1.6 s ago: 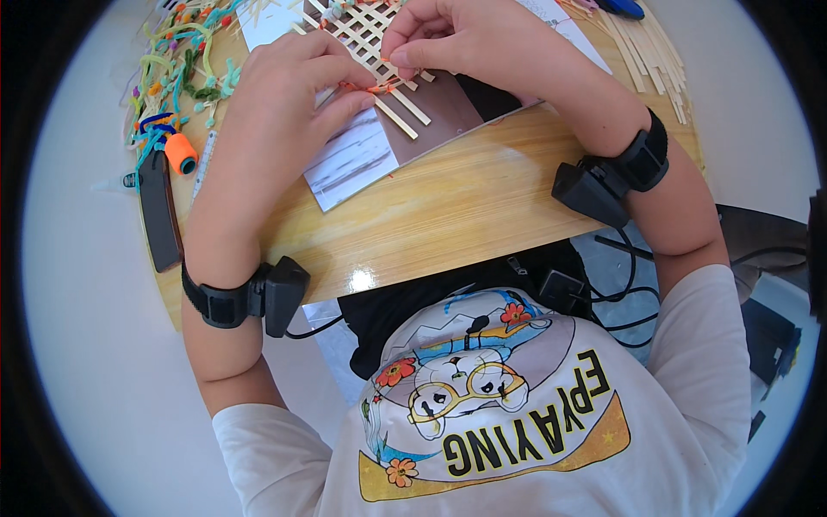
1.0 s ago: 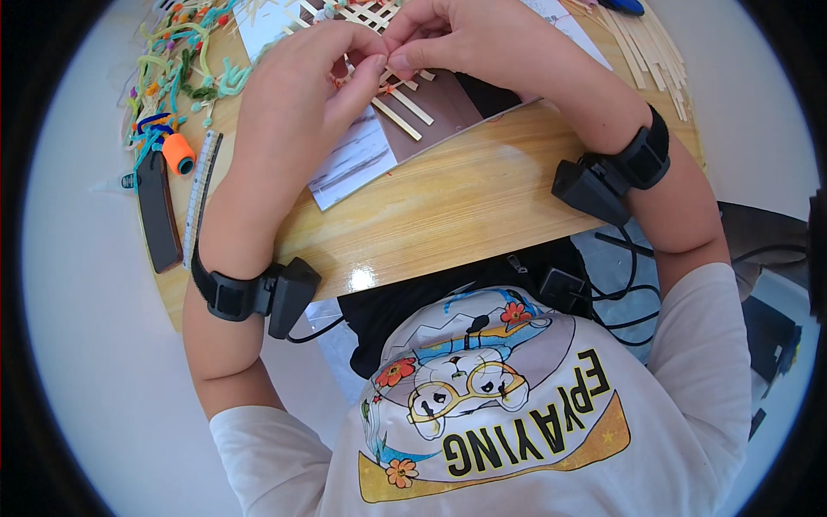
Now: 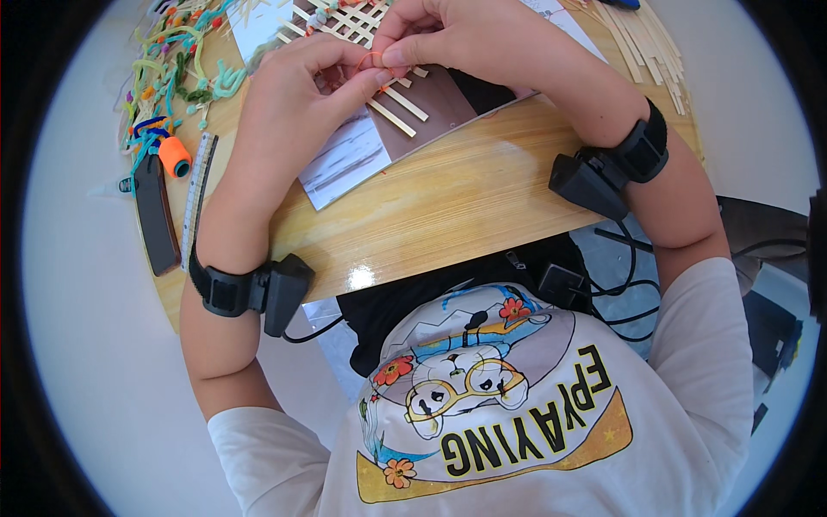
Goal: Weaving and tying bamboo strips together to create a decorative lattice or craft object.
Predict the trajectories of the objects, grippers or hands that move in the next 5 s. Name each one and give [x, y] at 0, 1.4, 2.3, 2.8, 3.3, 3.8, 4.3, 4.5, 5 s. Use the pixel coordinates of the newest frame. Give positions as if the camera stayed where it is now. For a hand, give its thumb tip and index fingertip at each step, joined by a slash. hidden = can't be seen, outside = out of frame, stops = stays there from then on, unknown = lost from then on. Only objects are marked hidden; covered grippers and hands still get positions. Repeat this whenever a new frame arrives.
woven bamboo lattice: [359, 28] [366, 28] [376, 35] [363, 39] [350, 31] [354, 24] [340, 8] [333, 6] outside
orange thread: [376, 59] [383, 62] [408, 58] [412, 34] [406, 68] [395, 103] outside outside [499, 97]
left hand: [383, 78]/[371, 66] [385, 74]/[368, 71] [379, 104]/[369, 103] [366, 78]/[358, 88] [408, 102]/[398, 90] [366, 72]/[356, 55] [339, 52]/[336, 43] [332, 45]/[328, 38] [327, 40]/[318, 35]
right hand: [396, 59]/[396, 60] [403, 61]/[407, 58] [435, 28]/[441, 32] outside/[437, 7] [379, 35]/[370, 76] [398, 24]/[381, 52] outside unknown

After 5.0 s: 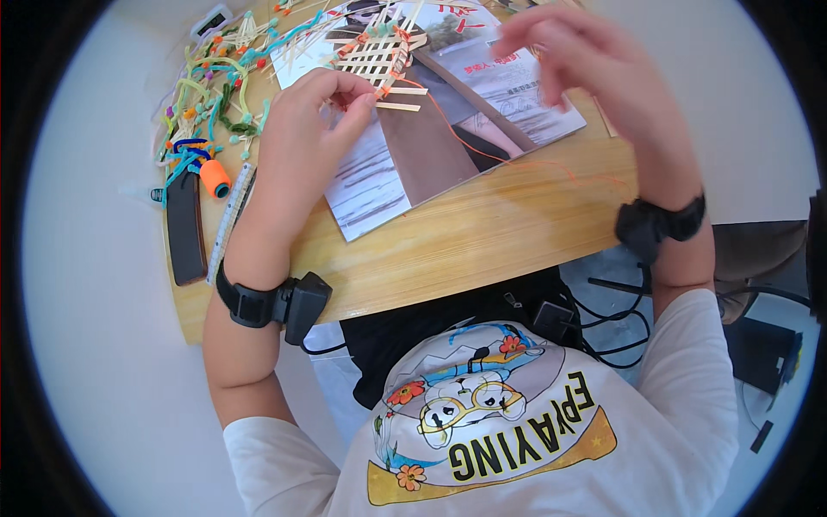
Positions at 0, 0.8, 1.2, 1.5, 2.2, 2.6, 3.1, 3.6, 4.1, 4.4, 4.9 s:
woven bamboo lattice: [375, 61] [398, 87] [406, 92] [415, 85] [413, 82] [418, 88] [412, 81] [385, 62] [403, 65] [422, 79] [417, 83]
orange thread: [504, 158] [439, 69] [450, 68] [444, 80] [430, 119] [434, 119] [424, 117] [441, 95] [433, 114] [435, 114] [435, 98]
left hand: [370, 99]/[361, 93] [414, 132]/[398, 98] [432, 162]/[413, 108] [407, 135]/[409, 99] [405, 116]/[396, 91] [403, 121]/[410, 86] [395, 115]/[397, 78] [372, 126]/[410, 87] [381, 125]/[402, 77] [394, 132]/[414, 90] [403, 123]/[413, 79]
right hand: [550, 28]/[517, 38] [451, 73]/[434, 80] [470, 72]/[446, 84] [453, 91]/[430, 94] [445, 135]/[434, 129] [449, 135]/[438, 128] [446, 133]/[437, 128] [469, 96]/[447, 101] [450, 133]/[434, 130] [457, 148]/[442, 138] [460, 106]/[446, 116]

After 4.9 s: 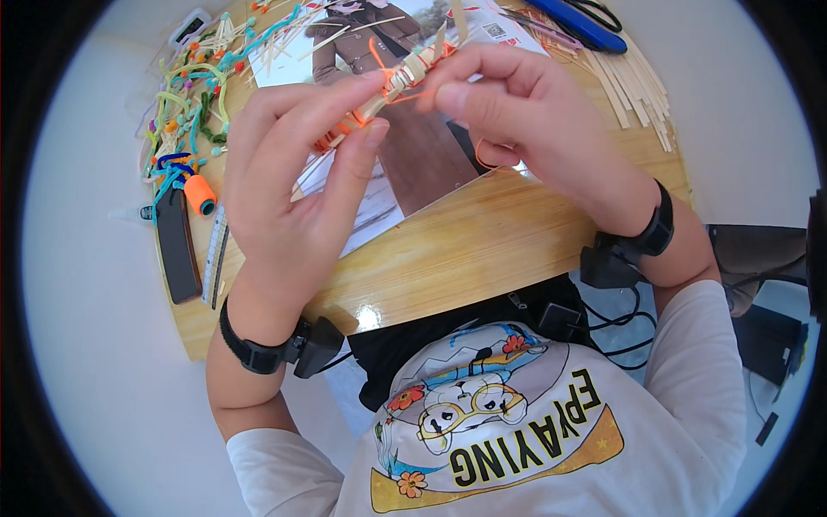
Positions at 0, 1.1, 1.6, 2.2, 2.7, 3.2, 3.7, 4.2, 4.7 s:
woven bamboo lattice: [388, 84] [369, 83] [371, 84] [370, 68] [361, 72] [357, 83] [347, 63] [358, 71] [366, 71]
orange thread: [413, 97] [442, 93] [445, 84] [428, 114] [449, 150] [449, 155] [468, 140] [380, 117] [386, 110]
left hand: [378, 131]/[381, 81] [339, 150]/[398, 132] [340, 152]/[397, 131] [326, 129]/[341, 109] [347, 131]/[372, 120] [362, 151]/[388, 139] [357, 135]/[371, 122] [350, 123]/[347, 68] [349, 135]/[367, 86]
right hand: [442, 106]/[428, 117] [465, 88]/[439, 93] [470, 92]/[453, 76] [500, 51]/[500, 25] [449, 93]/[444, 80] [412, 81]/[397, 54] [517, 45]/[502, 31] [382, 122]/[378, 132] [393, 133]/[387, 156]

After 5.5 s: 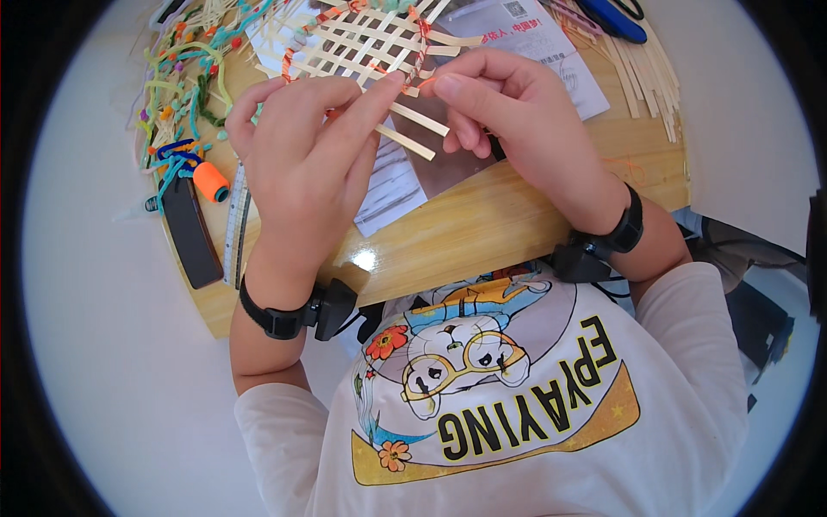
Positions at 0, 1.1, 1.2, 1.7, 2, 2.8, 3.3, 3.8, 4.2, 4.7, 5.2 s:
woven bamboo lattice: [358, 49] [382, 64] [389, 67] [388, 61] [377, 48] [399, 57] [393, 58] [412, 62] [415, 76] [388, 73] [285, 42]
orange thread: [425, 85] [431, 107] [435, 117] [437, 112] [425, 117] [432, 122] [424, 118] [446, 139] [421, 142] [419, 96] [400, 68]
left hand: [359, 121]/[402, 83] [376, 135]/[414, 91] [376, 135]/[412, 93] [374, 135]/[412, 97] [352, 134]/[401, 97] [363, 142]/[417, 102] [358, 140]/[408, 97] [394, 151]/[433, 127] [404, 148]/[406, 129] [368, 123]/[362, 109] [246, 80]/[240, 71]
right hand: [440, 86]/[428, 97] [438, 143]/[435, 124] [437, 148]/[437, 126] [436, 104]/[430, 97] [433, 117]/[417, 106] [429, 116]/[414, 123] [428, 129]/[409, 127] [450, 100]/[429, 97] [436, 113]/[421, 120] [447, 84]/[428, 90] [549, 108]/[543, 116]

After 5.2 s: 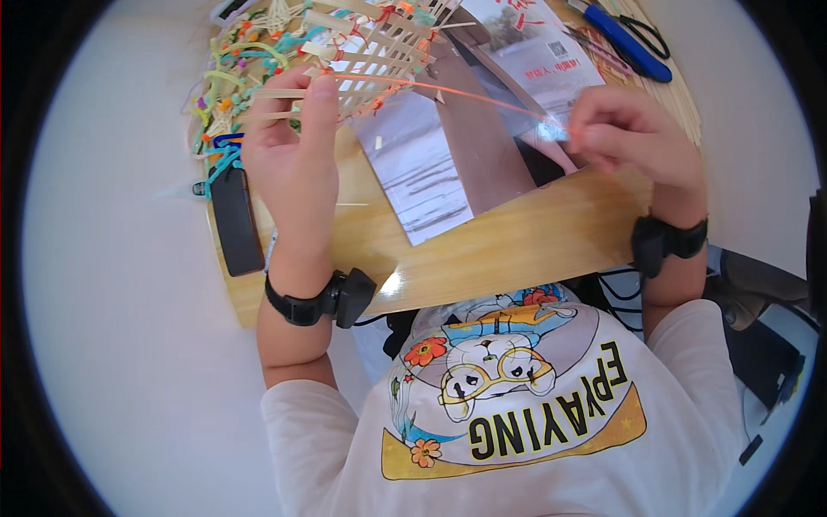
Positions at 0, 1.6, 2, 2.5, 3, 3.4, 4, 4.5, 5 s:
woven bamboo lattice: [364, 54] [363, 48] [371, 47] [364, 51] [365, 52] [357, 52] [345, 39] [269, 44] [257, 42]
orange thread: [459, 93] [503, 129] [499, 154] [509, 190] [513, 195] [517, 198] [407, 111] [530, 17] outside
left hand: [327, 82]/[319, 72] [327, 78]/[320, 75] [330, 76]/[321, 72] [328, 77]/[319, 71] [328, 78]/[321, 72] [318, 75]/[311, 69] [309, 75]/[300, 70] [223, 74]/[222, 73] [220, 77]/[223, 82]
right hand: [587, 142]/[581, 148] [619, 133]/[579, 94] [575, 162]/[543, 119] [632, 191]/[610, 148] [578, 192]/[582, 180] [643, 146]/[638, 143] [448, 160]/[428, 132] [712, 96]/[684, 102] [751, 99]/[747, 113]

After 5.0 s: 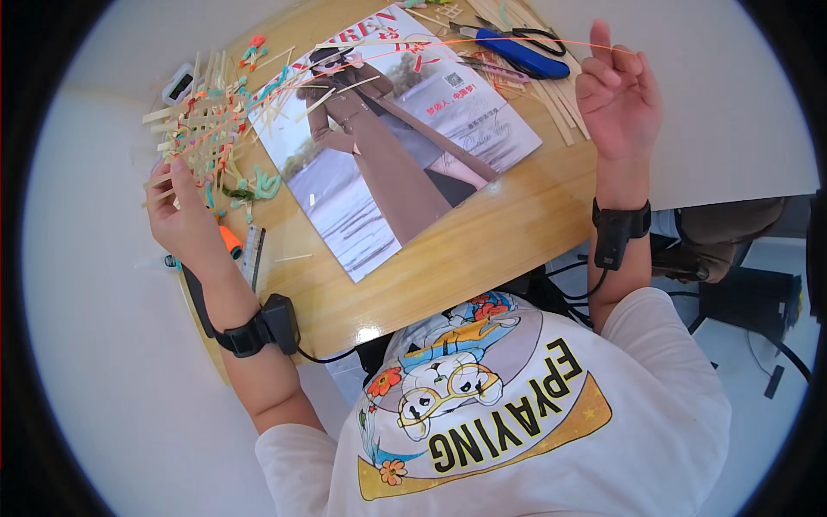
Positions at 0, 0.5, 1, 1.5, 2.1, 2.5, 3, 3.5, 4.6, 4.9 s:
woven bamboo lattice: [204, 127] [209, 129] [208, 124] [221, 113] [255, 116] [296, 136] [316, 145] [317, 136] [313, 121] [319, 116]
orange thread: [407, 41] [415, 45] [381, 148] [351, 331] [364, 207] [344, 168] [333, 164] [334, 161] [349, 160] [350, 158]
left hand: [178, 160]/[181, 164] [183, 163]/[186, 166] [181, 158]/[182, 161] [196, 162]/[194, 159] [240, 161]/[230, 159] [289, 169]/[272, 167] [312, 177]/[292, 171] [318, 181]/[304, 177] [330, 186]/[342, 169] [339, 186]/[340, 151]
right hand: [638, 58]/[633, 72] [644, 63]/[635, 46] [532, 115]/[493, 58] outside [370, 195]/[353, 188] [365, 170]/[357, 159] [353, 171]/[350, 162] [342, 168]/[339, 162] [348, 146]/[350, 168] [354, 140]/[351, 157]

